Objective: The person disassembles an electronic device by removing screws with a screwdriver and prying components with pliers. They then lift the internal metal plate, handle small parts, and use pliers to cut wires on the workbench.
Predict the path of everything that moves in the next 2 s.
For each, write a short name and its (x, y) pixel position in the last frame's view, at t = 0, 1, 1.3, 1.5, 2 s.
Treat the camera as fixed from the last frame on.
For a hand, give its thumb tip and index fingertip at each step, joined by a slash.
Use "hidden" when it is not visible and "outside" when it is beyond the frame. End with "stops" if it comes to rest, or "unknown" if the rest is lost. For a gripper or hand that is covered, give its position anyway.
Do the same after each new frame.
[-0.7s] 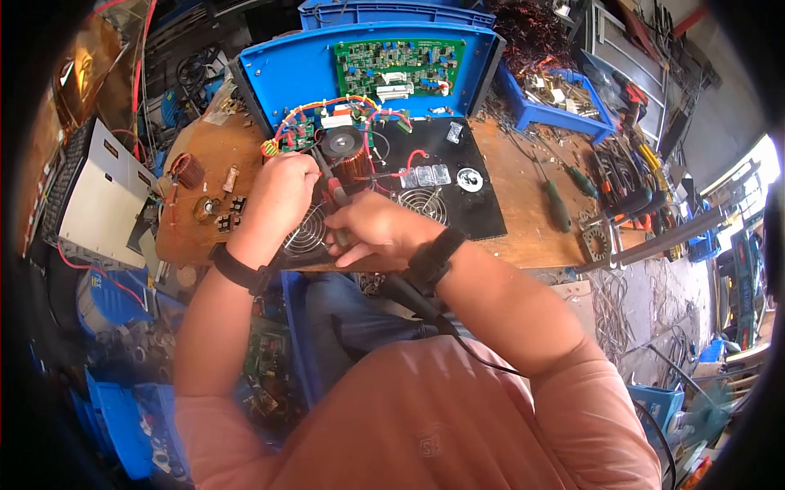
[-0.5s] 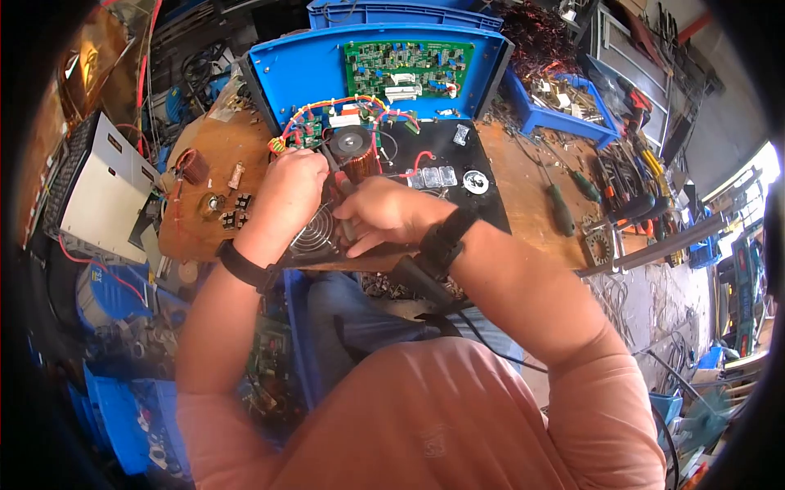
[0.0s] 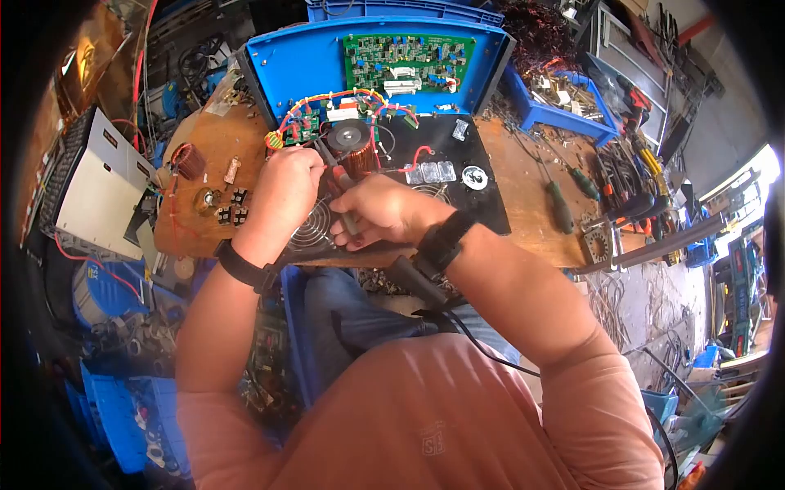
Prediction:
red-handled pliers: (340, 180) (398, 187) (549, 159) (577, 148) (562, 157)
left hand: (318, 169)/(317, 168) (255, 158)/(260, 154) (260, 184)/(260, 175) (221, 212)/(219, 206) (232, 238)/(224, 231)
right hand: (329, 202)/(331, 210) (398, 230)/(378, 218) (543, 178)/(537, 179) (571, 158)/(575, 161) (564, 174)/(564, 173)

